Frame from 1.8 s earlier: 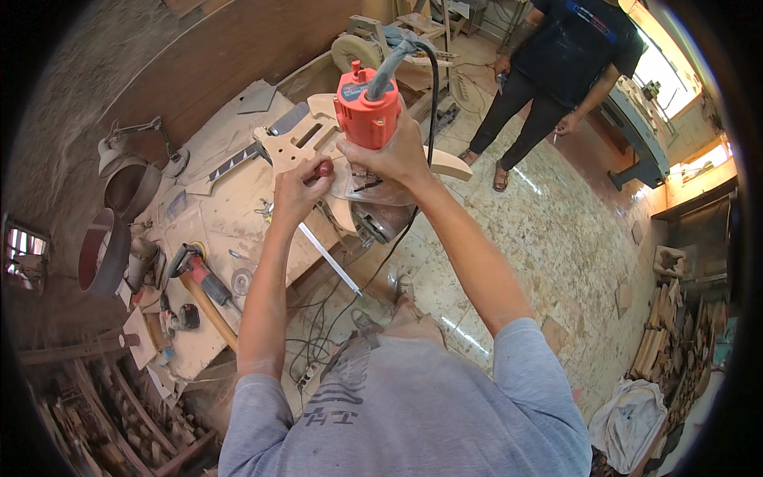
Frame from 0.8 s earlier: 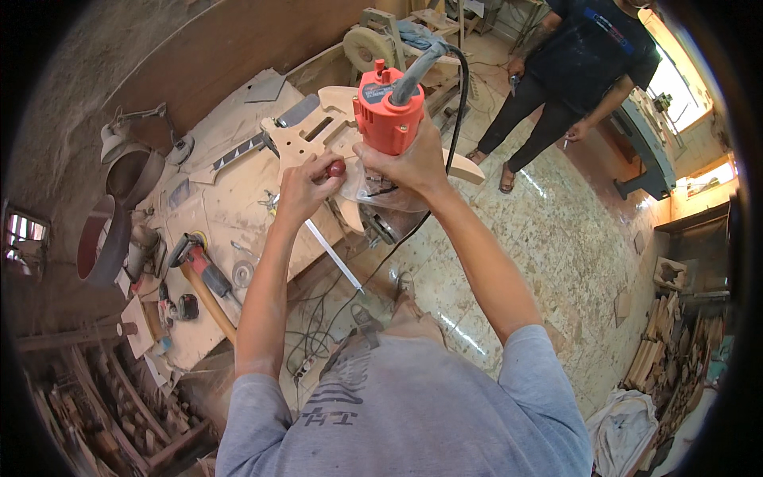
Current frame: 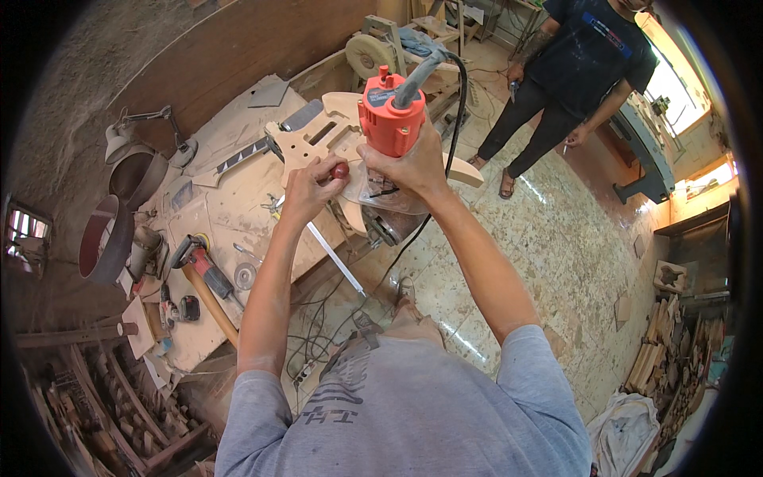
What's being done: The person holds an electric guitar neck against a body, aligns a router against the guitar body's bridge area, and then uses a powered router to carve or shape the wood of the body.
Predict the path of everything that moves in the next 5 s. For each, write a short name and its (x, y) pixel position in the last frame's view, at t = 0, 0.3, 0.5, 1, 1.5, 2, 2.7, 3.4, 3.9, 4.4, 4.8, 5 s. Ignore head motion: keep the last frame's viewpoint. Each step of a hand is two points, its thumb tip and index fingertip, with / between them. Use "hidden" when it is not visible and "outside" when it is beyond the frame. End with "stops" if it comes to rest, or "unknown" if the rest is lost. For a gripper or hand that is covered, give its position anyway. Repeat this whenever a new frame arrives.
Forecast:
orange trim router with clear base: (389, 143) (388, 142) (387, 141) (387, 132) (406, 146) (409, 146) (416, 141) (424, 140) (428, 136) (430, 143) (433, 145) (437, 142)
left hand: (343, 178)/(344, 164) (344, 178)/(342, 165) (343, 178)/(342, 163) (344, 173)/(341, 158) (355, 187)/(352, 166) (358, 184)/(355, 163) (364, 181)/(360, 160) (367, 181)/(363, 159) (371, 178)/(367, 157) (373, 184)/(372, 162) stops
right hand: (358, 151)/(390, 105) (357, 150)/(389, 104) (357, 150)/(388, 103) (359, 144)/(384, 91) (380, 153)/(394, 119) (383, 151)/(398, 117) (391, 145)/(405, 112) (398, 145)/(413, 115) (404, 141)/(416, 113) (406, 150)/(420, 119) stops

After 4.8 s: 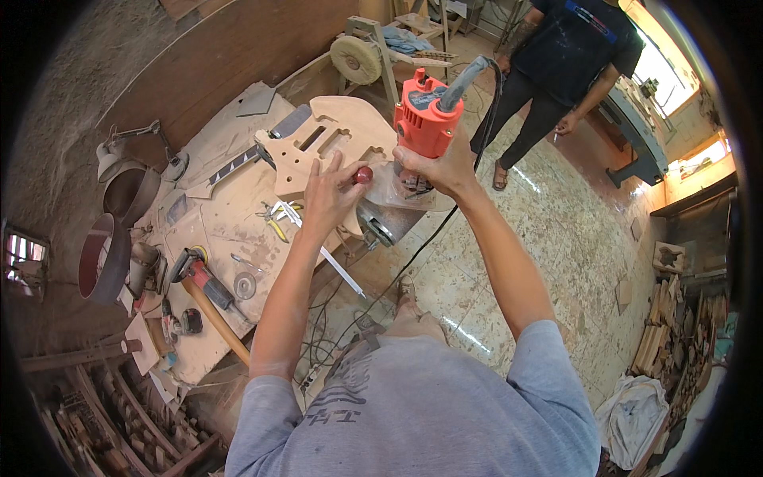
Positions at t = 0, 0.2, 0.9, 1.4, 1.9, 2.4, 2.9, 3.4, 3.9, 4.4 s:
orange trim router with clear base: (423, 143) (427, 140) (397, 141) (399, 143) (402, 138) (385, 143) (422, 121) (569, 160) (567, 158) (466, 133)
left hand: (368, 187)/(365, 163) (371, 186)/(366, 162) (350, 182)/(348, 162) (348, 183)/(347, 161) (353, 182)/(348, 161) (344, 181)/(340, 163) (323, 166)/(321, 156) (390, 209)/(390, 181) (397, 209)/(394, 203) (345, 179)/(333, 155)
right hand: (397, 150)/(411, 116) (402, 148)/(412, 115) (369, 152)/(396, 101) (370, 153)/(395, 104) (375, 150)/(392, 107) (356, 152)/(384, 105) (393, 128)/(414, 89) (575, 141)/(582, 122) (569, 142)/(579, 121) (438, 136)/(461, 99)

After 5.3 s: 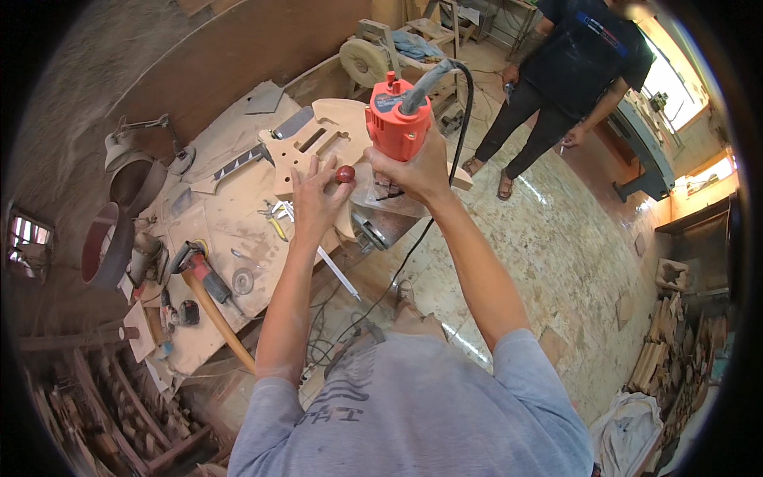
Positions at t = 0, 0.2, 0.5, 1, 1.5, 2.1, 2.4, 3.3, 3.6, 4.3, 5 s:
orange trim router with clear base: (395, 145) (399, 150) (408, 148) (395, 157) (402, 154) (389, 147) (407, 151) (578, 226) (575, 222) (572, 200) (528, 208)
left hand: (352, 186)/(346, 171) (355, 189)/(349, 175) (360, 188)/(352, 174) (346, 190)/(344, 175) (352, 191)/(347, 178) (346, 186)/(341, 173) (345, 195)/(342, 180) (401, 219)/(393, 182) (416, 232)/(400, 198) (394, 227)/(374, 196) (276, 218)/(276, 204)
right hand: (366, 153)/(394, 108) (369, 159)/(398, 113) (377, 158)/(403, 111) (361, 159)/(393, 119) (368, 163)/(399, 118) (360, 155)/(387, 111) (378, 163)/(403, 121) (579, 217)/(588, 189) (575, 209)/(594, 185) (575, 195)/(585, 162) (515, 212)/(527, 157)

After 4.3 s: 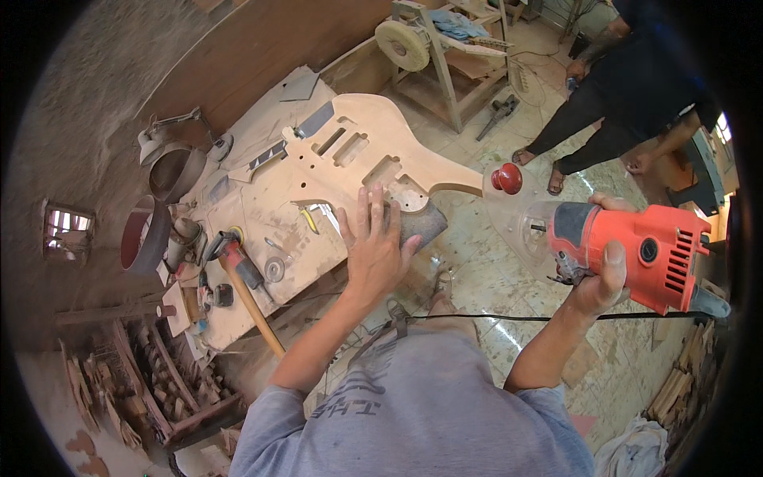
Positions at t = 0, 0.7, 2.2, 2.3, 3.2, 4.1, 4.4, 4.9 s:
orange trim router with clear base: (608, 244) (534, 272) (285, 223) stops
maple guitar neck with dark fretboard: (249, 301) (249, 301) (263, 306) (262, 305) (235, 307) (238, 307) (240, 312) (241, 329)
left hand: (415, 237)/(395, 203) (259, 258)/(260, 242) (295, 330)/(283, 332) (293, 331)/(282, 333) (298, 352)/(289, 343) (324, 359)/(305, 343) (348, 353)/(324, 338) (368, 367)/(346, 356)
right hand: (610, 245)/(633, 195) (510, 283)/(545, 205) (277, 220)/(289, 216) (279, 219)/(291, 215) (309, 338)/(321, 328) (504, 311)/(499, 295) (495, 292)/(490, 276) (411, 236)/(404, 194)

